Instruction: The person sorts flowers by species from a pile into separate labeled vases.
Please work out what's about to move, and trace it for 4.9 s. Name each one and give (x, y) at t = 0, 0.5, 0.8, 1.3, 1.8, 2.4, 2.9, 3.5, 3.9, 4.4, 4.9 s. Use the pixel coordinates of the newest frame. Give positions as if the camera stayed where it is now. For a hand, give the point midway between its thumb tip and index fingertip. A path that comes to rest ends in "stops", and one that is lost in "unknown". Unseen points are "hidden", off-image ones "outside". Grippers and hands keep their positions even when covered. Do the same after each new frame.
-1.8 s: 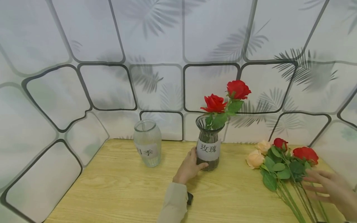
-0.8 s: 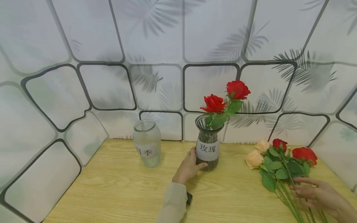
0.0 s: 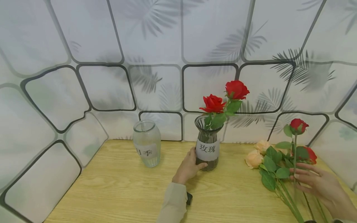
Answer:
dark red rosebud: (295, 150) (295, 145) (294, 139) (301, 131) (302, 125) (304, 123) (304, 126) (302, 122) (294, 116) (285, 106) (259, 95)
right hand: (294, 167) (291, 161) (290, 157) (291, 147) (289, 140) (284, 136) (279, 134) (276, 127) (272, 123) (259, 115) (232, 114)

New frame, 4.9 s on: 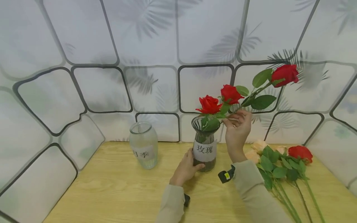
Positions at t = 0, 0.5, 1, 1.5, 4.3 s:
dark red rosebud: (254, 95) (239, 97) (234, 101) (228, 102) (233, 102)
right hand: (229, 114) (221, 118) (222, 116) (218, 120) unknown

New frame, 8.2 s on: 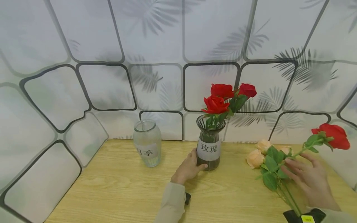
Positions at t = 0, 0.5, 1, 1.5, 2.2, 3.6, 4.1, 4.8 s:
large open red rose: (308, 146) (304, 143) (298, 141) (295, 134) (292, 122) (283, 99) (269, 98) (249, 102)
right hand: (294, 156) (286, 151) (277, 147) (274, 138) (268, 126) (251, 110) (232, 117) (228, 120)

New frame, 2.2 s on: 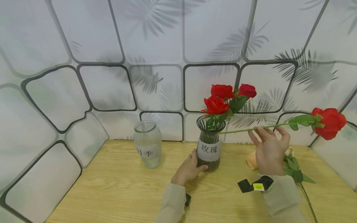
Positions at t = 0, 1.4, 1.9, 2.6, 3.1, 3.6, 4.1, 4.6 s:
large open red rose: (292, 123) (283, 100) (269, 99) (249, 102) (243, 110) stops
right hand: (268, 126) (251, 111) (232, 118) (228, 120) (232, 129) (248, 142) (270, 151) (289, 157)

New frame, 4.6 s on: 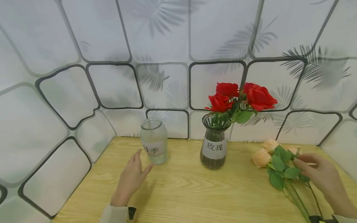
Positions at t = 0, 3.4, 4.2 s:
peach rose with brown stem: (303, 173) (303, 173) (307, 168)
left hand: (147, 158) (152, 153) (152, 153)

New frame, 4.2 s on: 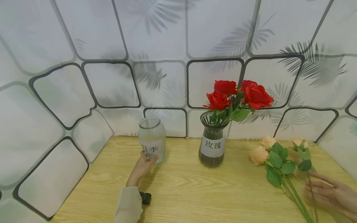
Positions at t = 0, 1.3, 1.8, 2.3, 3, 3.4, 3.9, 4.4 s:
peach rose with brown stem: (305, 165) hidden hidden hidden (290, 147) (288, 148) (277, 147) (268, 147)

